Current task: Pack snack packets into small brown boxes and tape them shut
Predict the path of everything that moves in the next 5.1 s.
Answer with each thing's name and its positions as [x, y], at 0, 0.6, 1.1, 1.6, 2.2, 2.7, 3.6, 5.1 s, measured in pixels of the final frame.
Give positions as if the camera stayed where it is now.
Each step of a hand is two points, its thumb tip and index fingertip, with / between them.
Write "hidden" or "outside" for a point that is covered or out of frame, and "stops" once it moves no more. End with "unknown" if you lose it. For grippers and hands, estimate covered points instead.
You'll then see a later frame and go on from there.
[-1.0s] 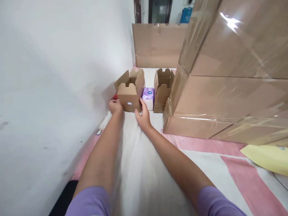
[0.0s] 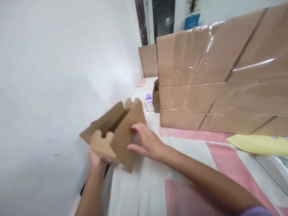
small brown cardboard box: [116, 135] hidden hidden hidden hidden hidden hidden outside
red snack packet: hidden [141, 174] hidden [229, 199] outside outside hidden hidden
right hand: [129, 145]/[131, 129] outside outside outside outside unknown

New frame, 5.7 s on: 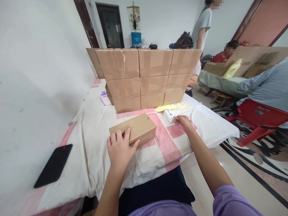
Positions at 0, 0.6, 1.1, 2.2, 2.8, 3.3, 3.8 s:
left hand: [135, 139]/[128, 128] [135, 139]/[129, 128] [129, 140]/[127, 133] [145, 143]/[139, 134] [145, 143]/[139, 135] [145, 143]/[140, 134] [127, 139]/[128, 130]
right hand: [174, 115]/[174, 115] [175, 121]/[177, 122] [173, 121]/[178, 126] [138, 126]/[143, 124] [141, 125]/[148, 128] [149, 125]/[140, 123] [171, 121]/[164, 120]

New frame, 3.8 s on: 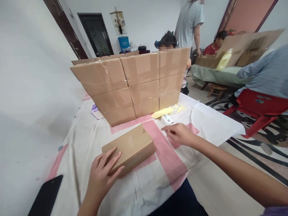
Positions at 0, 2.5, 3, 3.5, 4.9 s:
small brown cardboard box: [129, 149] hidden [124, 144] stops
small blue-edged label sticker: hidden [175, 111] [152, 128] [147, 134] [147, 136]
right hand: [169, 131]/[161, 131] [175, 112]/[176, 112] [153, 129]/[155, 129] [147, 134]/[148, 136] [150, 139]/[142, 134]

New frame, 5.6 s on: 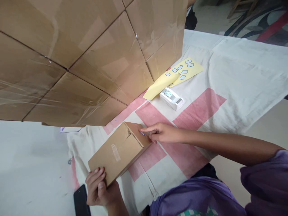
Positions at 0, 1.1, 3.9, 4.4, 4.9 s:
small brown cardboard box: [119, 154] [113, 159] [111, 152] [110, 150] [121, 139]
small blue-edged label sticker: [143, 133] [140, 146] hidden hidden hidden
left hand: [102, 181]/[106, 177] [144, 148]/[128, 157] [143, 150]/[132, 156] [144, 147]/[133, 155] [165, 157]/[165, 187]
right hand: [152, 138]/[137, 131] [150, 151]/[136, 143] [143, 153]/[138, 134] [143, 154]/[139, 136] [171, 163]/[170, 136]

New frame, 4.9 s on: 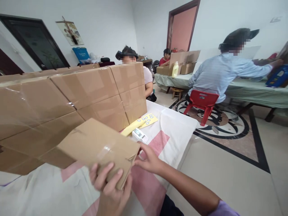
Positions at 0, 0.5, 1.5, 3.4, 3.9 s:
small brown cardboard box: [100, 150] [178, 122] [152, 97] hidden hidden
left hand: [126, 168]/[122, 176] [182, 136]/[182, 128] [161, 100]/[157, 96] outside unknown
right hand: [129, 167]/[132, 153] [185, 136]/[187, 133] [171, 113]/[172, 110] outside unknown

